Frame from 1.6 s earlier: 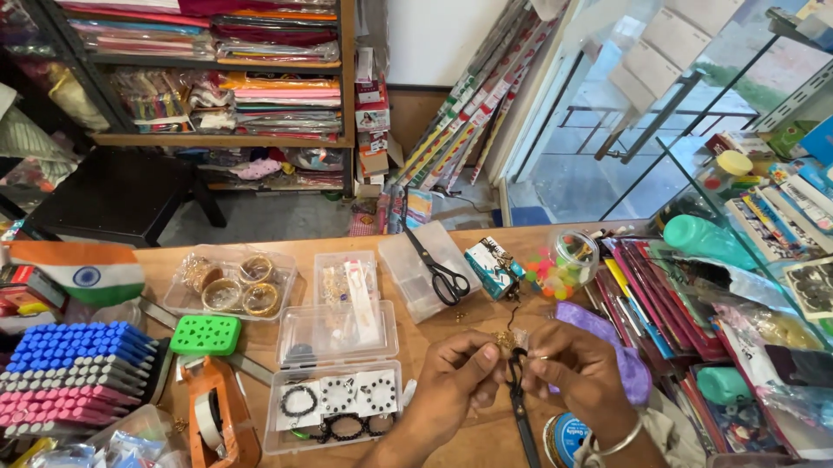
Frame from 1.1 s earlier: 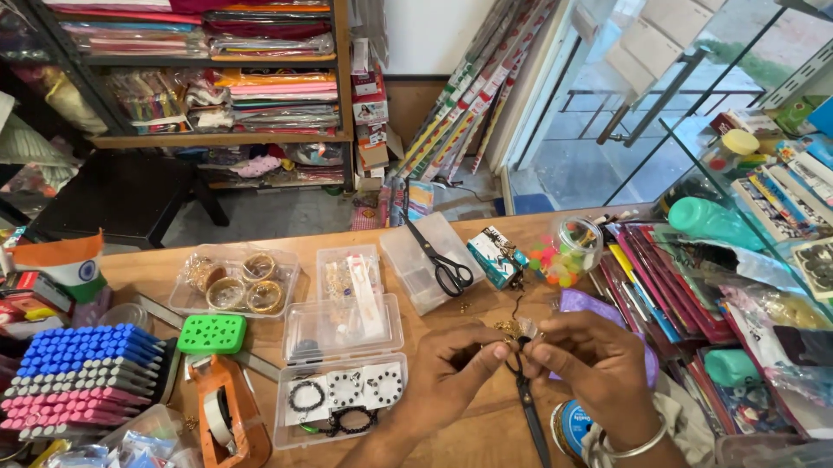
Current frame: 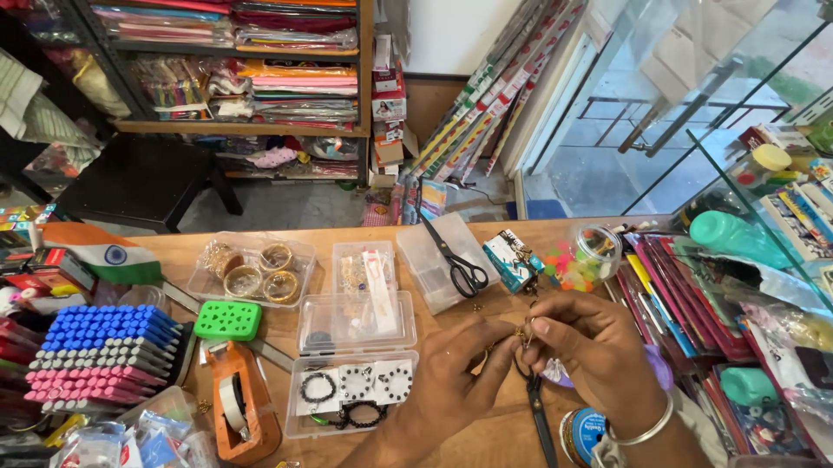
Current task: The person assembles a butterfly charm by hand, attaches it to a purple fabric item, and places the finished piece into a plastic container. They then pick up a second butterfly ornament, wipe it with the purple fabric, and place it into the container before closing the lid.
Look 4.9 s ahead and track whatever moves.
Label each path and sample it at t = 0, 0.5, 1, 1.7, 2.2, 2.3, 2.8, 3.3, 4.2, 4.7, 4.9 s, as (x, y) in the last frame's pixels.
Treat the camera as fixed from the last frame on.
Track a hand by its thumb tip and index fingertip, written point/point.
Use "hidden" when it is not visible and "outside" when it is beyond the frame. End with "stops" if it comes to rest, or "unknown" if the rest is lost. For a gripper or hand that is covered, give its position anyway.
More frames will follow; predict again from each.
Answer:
gold charm with chain and hook: (523, 337) (502, 343) (484, 305) (521, 336) (521, 343) stops
left hand: (512, 345)/(509, 331) (493, 321)/(506, 326) (480, 306)/(490, 300) (512, 339)/(518, 329) (514, 347)/(520, 337) (514, 349)/(519, 336) (514, 353)/(517, 339) (519, 354)/(517, 342) (515, 349)/(517, 349) (511, 358)/(516, 348) (514, 360)/(515, 349)
right hand: (548, 325)/(535, 315) (546, 343)/(546, 334) (642, 365)/(644, 355) (543, 340)/(541, 327) (540, 349)/(536, 340) (539, 350)/(536, 340) (538, 346)/(533, 338) (538, 331)/(535, 322) (536, 346)/(533, 330) (530, 341)/(527, 326) (529, 340)/(527, 326)

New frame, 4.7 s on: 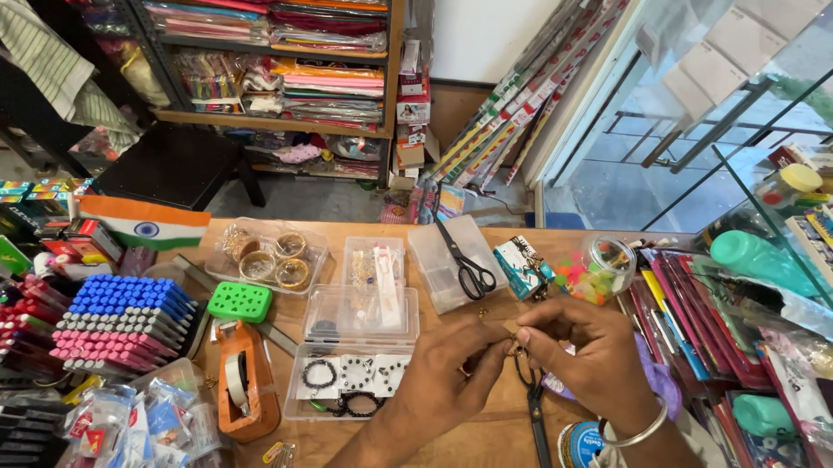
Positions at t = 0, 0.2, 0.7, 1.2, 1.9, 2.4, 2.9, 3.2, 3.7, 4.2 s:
gold charm with chain and hook: (513, 335) (513, 337) (528, 327) (525, 310) (483, 303) (463, 316) (472, 317) (469, 320) (479, 315) (485, 309)
left hand: (504, 350)/(510, 341) (506, 352)/(507, 341) (488, 329)/(493, 305) (522, 315)/(535, 309) (482, 301)/(487, 305) (464, 310)/(470, 314) (471, 315)/(479, 318) (469, 313)/(476, 318) (481, 307)/(487, 313) (478, 287)/(487, 289)
right hand: (526, 338)/(525, 324) (525, 337)/(524, 323) (547, 322)/(546, 309) (532, 302)/(534, 293) (525, 286)/(523, 280) (507, 342)/(505, 338) (506, 352)/(504, 347) (529, 311)/(528, 305) (560, 265)/(559, 262) (591, 209)/(579, 207)

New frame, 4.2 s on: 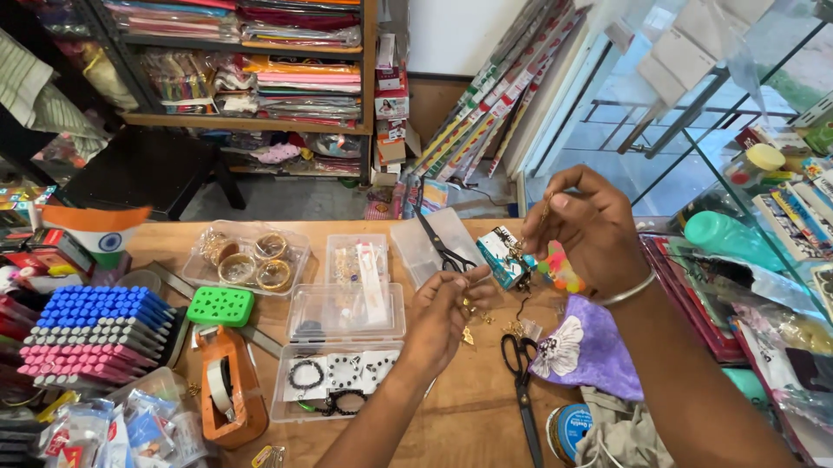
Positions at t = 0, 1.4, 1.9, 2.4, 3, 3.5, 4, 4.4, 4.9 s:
gold charm with chain and hook: (465, 302) (466, 322) (459, 317) (452, 320) (457, 328) (467, 357) (481, 349) (480, 346) (476, 342)
left hand: (458, 281)/(466, 282) (455, 295)/(466, 299) (454, 301)/(472, 303) (449, 300)/(451, 304) (452, 304)/(455, 307) (472, 335)/(475, 344) (475, 339)/(474, 349) (475, 338)/(471, 345) (472, 332)/(468, 345)
right hand: (562, 197)/(551, 195) (498, 322)/(488, 300) (482, 326)/(471, 313) (491, 321)/(483, 318) (504, 312)/(493, 313) (503, 312)/(494, 313) (495, 323)/(488, 325) (498, 323)/(489, 323) (495, 325)/(490, 318)

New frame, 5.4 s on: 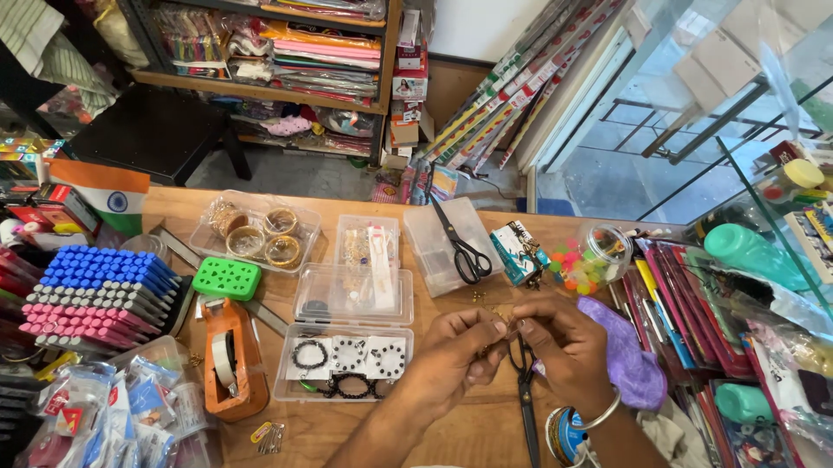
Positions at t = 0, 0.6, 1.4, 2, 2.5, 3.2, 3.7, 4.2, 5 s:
gold charm with chain and hook: (505, 330) (481, 319) (489, 306) (465, 292) (466, 308) (484, 357) (494, 328) (498, 354) (516, 347)
left hand: (498, 326)/(500, 335) (482, 313)/(490, 314) (489, 310)/(495, 311) (466, 299)/(473, 309) (466, 314)/(474, 322) (482, 324)/(495, 333) (484, 297)/(499, 297) (498, 322)/(509, 333) (509, 318)/(520, 325)
right hand: (523, 325)/(520, 312) (526, 312)/(523, 314) (513, 281)/(510, 288) (501, 314)/(501, 308) (509, 306)/(512, 301) (558, 284)/(553, 282) (574, 338)/(565, 336) (584, 332)/(576, 328) (558, 383)/(556, 375)

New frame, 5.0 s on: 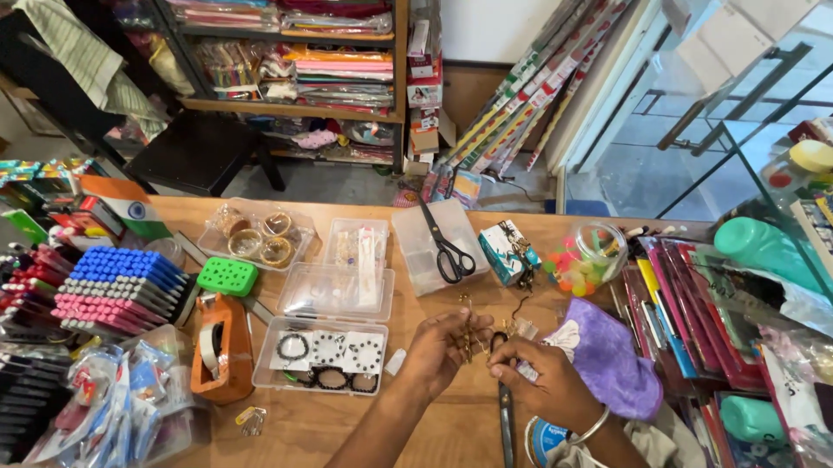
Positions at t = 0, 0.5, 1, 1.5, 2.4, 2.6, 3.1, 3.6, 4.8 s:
gold charm with chain and hook: (467, 338) (459, 326) (485, 315) (491, 312) (482, 320) (483, 321) (482, 320) (479, 319) (461, 315)
left hand: (461, 311)/(472, 318) (454, 295)/(466, 299) (485, 319)/(492, 318) (489, 320)/(496, 322) (478, 319)/(490, 321) (479, 320)/(490, 322) (478, 324)/(488, 326) (475, 324)/(484, 326) (460, 323)/(465, 329)
right hand: (496, 372)/(498, 364) (493, 370)/(496, 362) (494, 329)/(496, 311) (492, 323)/(490, 306) (497, 325)/(495, 310) (499, 324)/(496, 312) (486, 330)/(481, 318) (484, 327)/(479, 319) (499, 308)/(491, 304)

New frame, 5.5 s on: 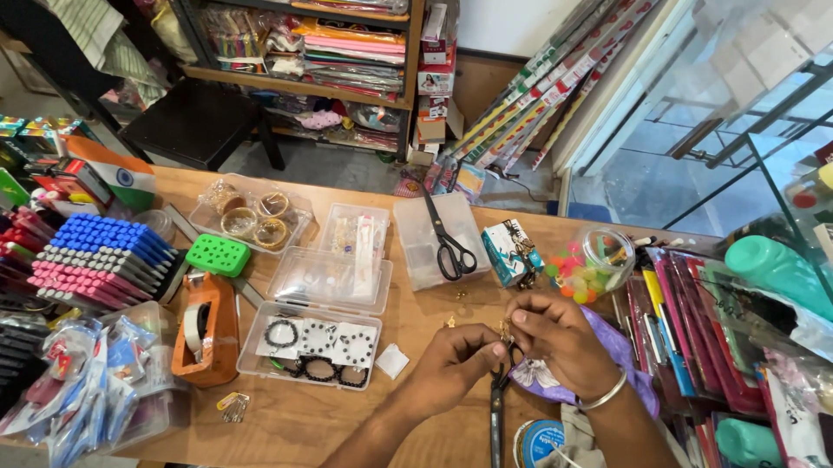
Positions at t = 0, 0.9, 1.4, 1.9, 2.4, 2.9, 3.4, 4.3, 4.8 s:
gold charm with chain and hook: (505, 335) (515, 348) (506, 344) (505, 337) (506, 344) (486, 337) (450, 319) (452, 327) (465, 322)
small gold jewelry piece: (459, 295) (459, 295) (459, 295) (459, 295) (459, 295) (459, 295) (459, 295) (495, 294) (511, 304)
left hand: (501, 350)/(506, 359) (515, 361)/(520, 368) (505, 358)/(509, 353) (497, 344)/(503, 343) (510, 364)/(494, 339) (479, 340)/(486, 338) (446, 319)/(457, 327) (447, 327)/(458, 334) (464, 325)/(474, 334)
right hand: (522, 314)/(510, 318) (530, 333)/(517, 337) (517, 344)/(509, 336) (519, 350)/(516, 326) (527, 331)/(528, 323) (501, 326)/(504, 322) (477, 297)/(478, 290) (496, 284)/(499, 282) (508, 294)/(512, 293)

